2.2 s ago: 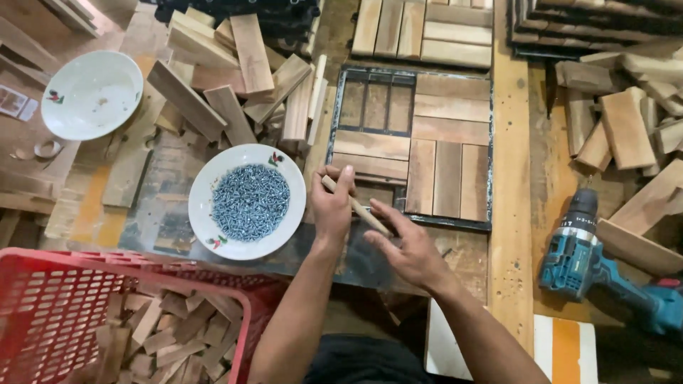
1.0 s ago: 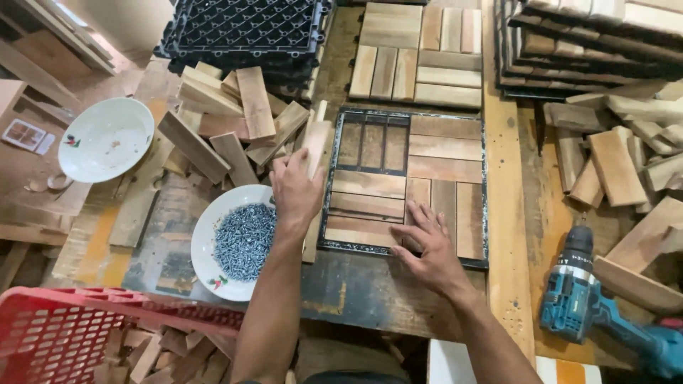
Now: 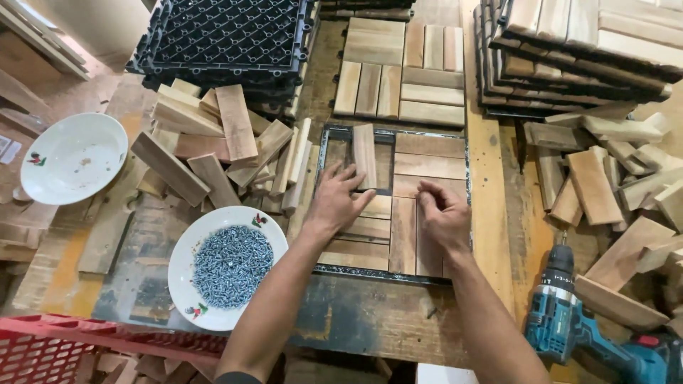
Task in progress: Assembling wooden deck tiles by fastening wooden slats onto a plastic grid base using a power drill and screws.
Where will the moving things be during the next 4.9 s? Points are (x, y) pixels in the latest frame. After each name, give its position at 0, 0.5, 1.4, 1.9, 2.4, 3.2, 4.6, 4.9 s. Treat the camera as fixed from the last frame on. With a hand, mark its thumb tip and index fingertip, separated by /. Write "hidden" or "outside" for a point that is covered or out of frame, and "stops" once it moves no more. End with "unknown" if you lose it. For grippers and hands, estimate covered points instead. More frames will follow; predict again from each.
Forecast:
wooden slat: (364, 156) (384, 154) stops
wooden slat: (298, 179) (298, 179) (317, 157) (355, 167) (366, 156) (358, 157) stops
wooden slat: (300, 150) (300, 150) (317, 130) (325, 141) (322, 155) (326, 152) (334, 160) (334, 160)
left hand: (375, 193)/(366, 173) (383, 181)/(383, 165) (317, 179)/(303, 169) (349, 171)/(321, 165) (340, 175)/(315, 160) (318, 158)/(318, 158) (388, 206)/(367, 169) (403, 210)/(388, 168)
right hand: (423, 195)/(421, 183) (381, 205)/(382, 176) (384, 192)/(387, 178) (368, 182)/(377, 178) (344, 183)/(361, 165) (340, 188)/(354, 167) (395, 216)/(424, 181) (401, 207)/(418, 176)

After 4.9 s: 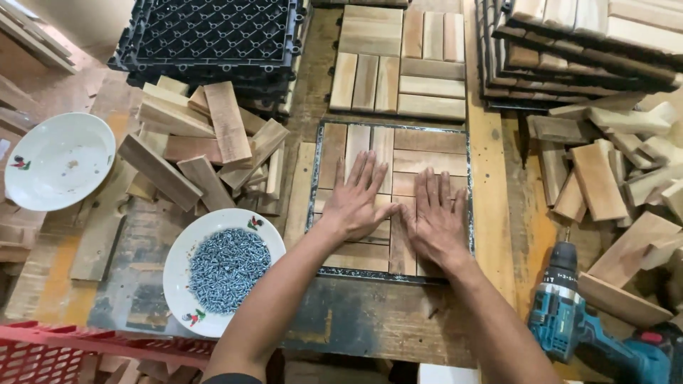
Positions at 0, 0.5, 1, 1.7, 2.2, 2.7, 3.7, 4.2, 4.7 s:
black plastic grid base: (211, 23) (211, 23) (211, 23) (204, 5) (209, 6) (331, 63) (398, 206) (393, 208) (391, 203)
left hand: (402, 209)/(385, 165) (408, 257)/(411, 206) (301, 108)/(280, 83) (395, 236)/(358, 183) (377, 222)/(355, 192) (199, 195)/(238, 158) (355, 187)/(300, 140) (369, 296)/(353, 233) (375, 293)/(350, 226)
right hand: (400, 205)/(417, 173) (395, 267)/(420, 219) (375, 231)/(385, 199) (251, 43)/(284, 49) (279, 45)/(281, 46) (422, 186)/(425, 158) (474, 313)/(487, 287) (465, 295)/(468, 287) (462, 284)/(466, 258)

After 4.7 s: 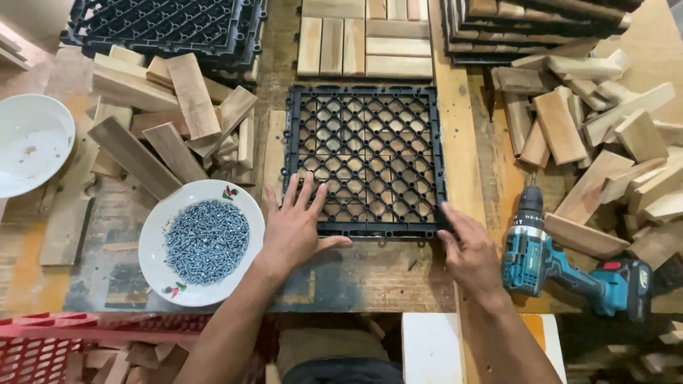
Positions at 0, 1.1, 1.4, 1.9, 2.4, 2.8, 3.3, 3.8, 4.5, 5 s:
left hand: (353, 246)/(325, 186) (365, 124)/(332, 95) (356, 110)/(321, 89) (358, 113)/(321, 88) (363, 164)/(331, 126) (360, 168)/(330, 127) (334, 136)/(305, 110) (295, 125)/(290, 132) (293, 126)/(291, 135) (292, 114)/(270, 120)
right hand: (437, 230)/(438, 205) (379, 109)/(402, 88) (378, 113)/(402, 89) (375, 180)/(389, 145) (375, 179)/(391, 145) (349, 185)/(359, 148) (349, 185)/(357, 149) (393, 154)/(412, 125) (374, 159)/(402, 128) (341, 146)/(349, 120)

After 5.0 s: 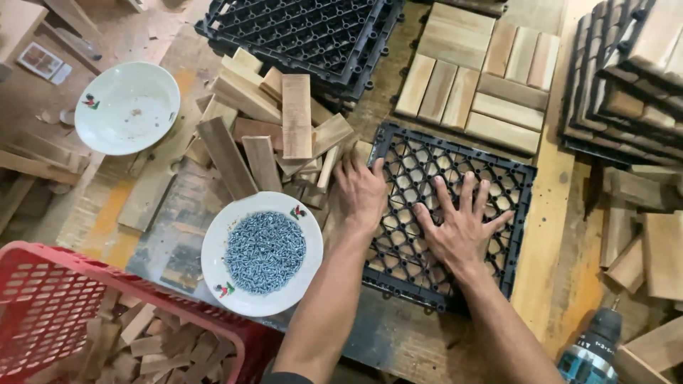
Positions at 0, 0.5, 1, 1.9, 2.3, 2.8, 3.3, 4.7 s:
teal cordless drill: (592, 359) (592, 359) (592, 359) (592, 359) (592, 359) (592, 359) (592, 359) (592, 380)
left hand: (381, 157)/(357, 154) (379, 156)/(353, 151) (378, 168)/(361, 158) (418, 206)/(396, 173) (430, 226)/(392, 181) (430, 227)/(393, 181) (431, 228)/(393, 180) (272, 271)/(269, 261)
right hand: (421, 203)/(437, 178) (419, 202)/(435, 178) (390, 188)/(381, 148) (500, 190)/(528, 168) (481, 220)/(515, 194) (472, 202)/(506, 175) (464, 190)/(498, 163) outside/(628, 356)

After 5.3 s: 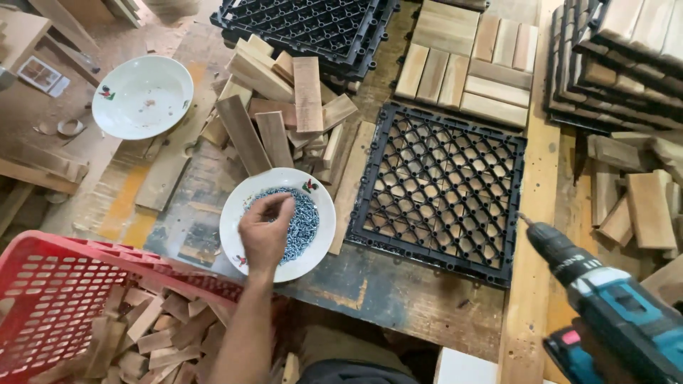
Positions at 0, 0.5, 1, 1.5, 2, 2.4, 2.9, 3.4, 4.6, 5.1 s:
teal cordless drill: (553, 307) (503, 276) (531, 270) (471, 120) (425, 76) (410, 55) (401, 54) (508, 106) (555, 204) (570, 148)
small metal screw: (288, 198) (403, 192) (417, 192) (394, 121) hidden hidden hidden hidden hidden hidden
small metal screw: hidden hidden hidden hidden hidden hidden hidden hidden (423, 169) (450, 138)
left hand: (293, 203)/(293, 195) (391, 182)/(400, 187) (400, 182)/(411, 187) (433, 160)/(379, 125) (433, 161)/(378, 128) (433, 161)/(378, 129) (434, 164)/(378, 131) (336, 185)/(322, 171) (413, 163)/(421, 168) (445, 151)/(432, 152)

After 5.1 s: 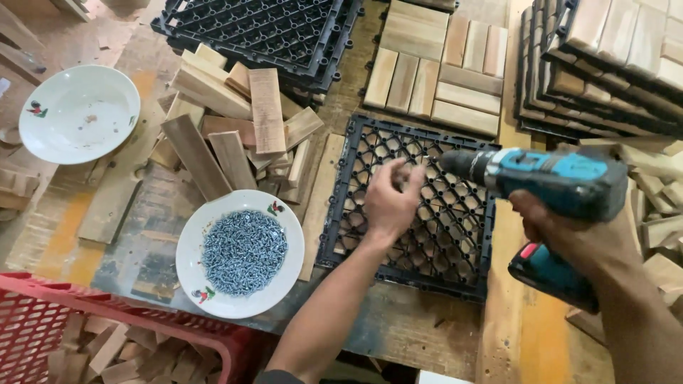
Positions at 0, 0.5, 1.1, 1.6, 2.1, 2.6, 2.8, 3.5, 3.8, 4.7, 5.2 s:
teal cordless drill: (546, 187) (501, 105) (470, 78) (455, 79) (450, 76) (458, 81) (463, 80) (524, 187) (510, 228) (503, 208) (475, 108)
small metal screw: (423, 158) (416, 133) hidden hidden hidden hidden hidden hidden hidden hidden hidden
small metal screw: hidden hidden hidden hidden hidden hidden hidden (325, 204) (385, 183) (392, 172) (390, 128)
left hand: (418, 168)/(406, 166) (466, 196)/(394, 146) (465, 196)/(397, 146) (464, 196)/(397, 146) (464, 195)/(399, 146) (369, 213)/(363, 192) (272, 258)/(251, 240) (320, 206)/(311, 208) (375, 175)/(382, 185) (383, 167)/(390, 176) (433, 177)/(371, 136)
right hand: (511, 197)/(527, 179) (469, 122)/(489, 127) (442, 107)/(464, 106) (432, 117)/(448, 105) (430, 115)/(445, 104) (433, 116)/(452, 107) (437, 117)/(458, 110) (496, 201)/(508, 176) (484, 246)/(492, 232) (474, 224)/(488, 194) (445, 128)/(462, 129)

